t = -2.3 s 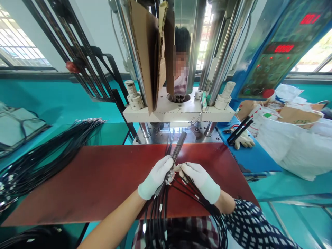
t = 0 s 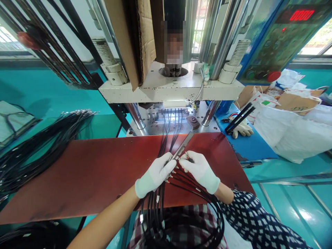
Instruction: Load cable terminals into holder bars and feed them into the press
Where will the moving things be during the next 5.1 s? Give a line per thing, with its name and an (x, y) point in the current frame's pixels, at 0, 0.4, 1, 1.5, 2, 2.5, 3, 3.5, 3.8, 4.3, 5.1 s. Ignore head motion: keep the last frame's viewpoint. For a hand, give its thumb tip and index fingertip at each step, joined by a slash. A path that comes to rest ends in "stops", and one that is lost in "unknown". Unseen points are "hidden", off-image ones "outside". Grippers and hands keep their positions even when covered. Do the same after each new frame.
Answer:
metal holder bar: (176, 155) (173, 151) (177, 153) (177, 156) (177, 156) (176, 155) (175, 156) (173, 154) (172, 154) (169, 155) (167, 156)
bundle of black cables with terminals: (216, 207) (216, 208) (215, 208) (217, 210) (216, 209) (216, 208) (215, 206) (214, 213) (213, 214) (208, 226) (203, 235)
right hand: (180, 161)/(184, 166) (185, 158)/(178, 157) (183, 156)/(187, 165) (187, 155)/(188, 165) (184, 157)/(187, 171) (190, 159)/(186, 158) (190, 157)/(189, 156) (182, 162)/(184, 163) (182, 162)/(183, 162) (175, 170)/(177, 173) (170, 179)/(171, 180)

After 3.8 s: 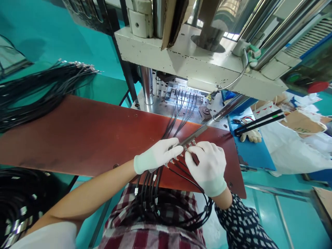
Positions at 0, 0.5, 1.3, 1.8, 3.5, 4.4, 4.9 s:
metal holder bar: (186, 93) (186, 93) (186, 93) (186, 93) hidden (172, 118) (179, 122)
bundle of black cables with terminals: (207, 205) (200, 215) (194, 221) (212, 199) (208, 179) stops
bundle of black cables with terminals: (150, 185) (150, 185) (150, 185) (150, 185) (152, 165) (108, 136) (108, 136)
left hand: (183, 148)/(174, 154) (183, 145)/(173, 153) (183, 145)/(172, 152) (187, 149)/(176, 155) (191, 123)/(185, 134) (164, 120)/(166, 113) (165, 119)/(165, 115)
right hand: (189, 151)/(189, 151) (181, 157)/(182, 160) (173, 164)/(174, 165) (201, 140)/(194, 135) (175, 97)/(186, 105) (184, 111)/(181, 113) unknown

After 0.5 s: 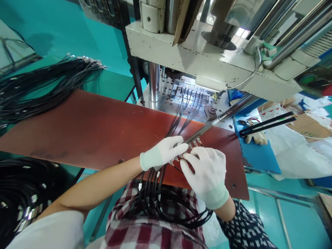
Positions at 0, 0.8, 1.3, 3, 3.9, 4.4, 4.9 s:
metal holder bar: (190, 140) (189, 140) (196, 141) stops
metal holder bar: (191, 90) (191, 90) (191, 90) hidden (177, 117) (184, 121) (184, 121)
bundle of black cables with terminals: (203, 214) (197, 220) (216, 200) (211, 179) stops
bundle of black cables with terminals: (153, 185) (153, 185) (153, 185) (156, 163) (114, 132) stops
left hand: (189, 145)/(178, 151) (188, 144)/(177, 151) (192, 149)/(181, 154) (196, 122)/(190, 133) (169, 118)/(171, 112) (169, 117)/(169, 113) (169, 116)/(169, 110)
right hand: (186, 156)/(186, 159) (177, 163)/(178, 163) (206, 140)/(199, 135) (181, 96)/(191, 104) (189, 110)/(186, 112) unknown

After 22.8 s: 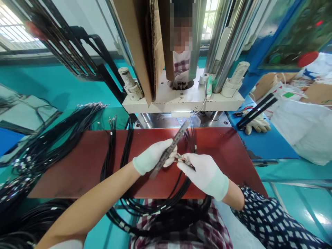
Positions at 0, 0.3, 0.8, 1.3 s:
metal holder bar: (170, 149) (180, 147) (179, 149) (179, 152)
bundle of black cables with terminals: (202, 207) (206, 210) (203, 214) (206, 203)
left hand: (173, 138)/(176, 152) (183, 137)/(183, 152) (182, 139)/(182, 151) (182, 143)/(180, 155)
right hand: (179, 163)/(182, 166) (180, 165)/(183, 171) (180, 169)/(181, 174) (198, 152)/(192, 160)

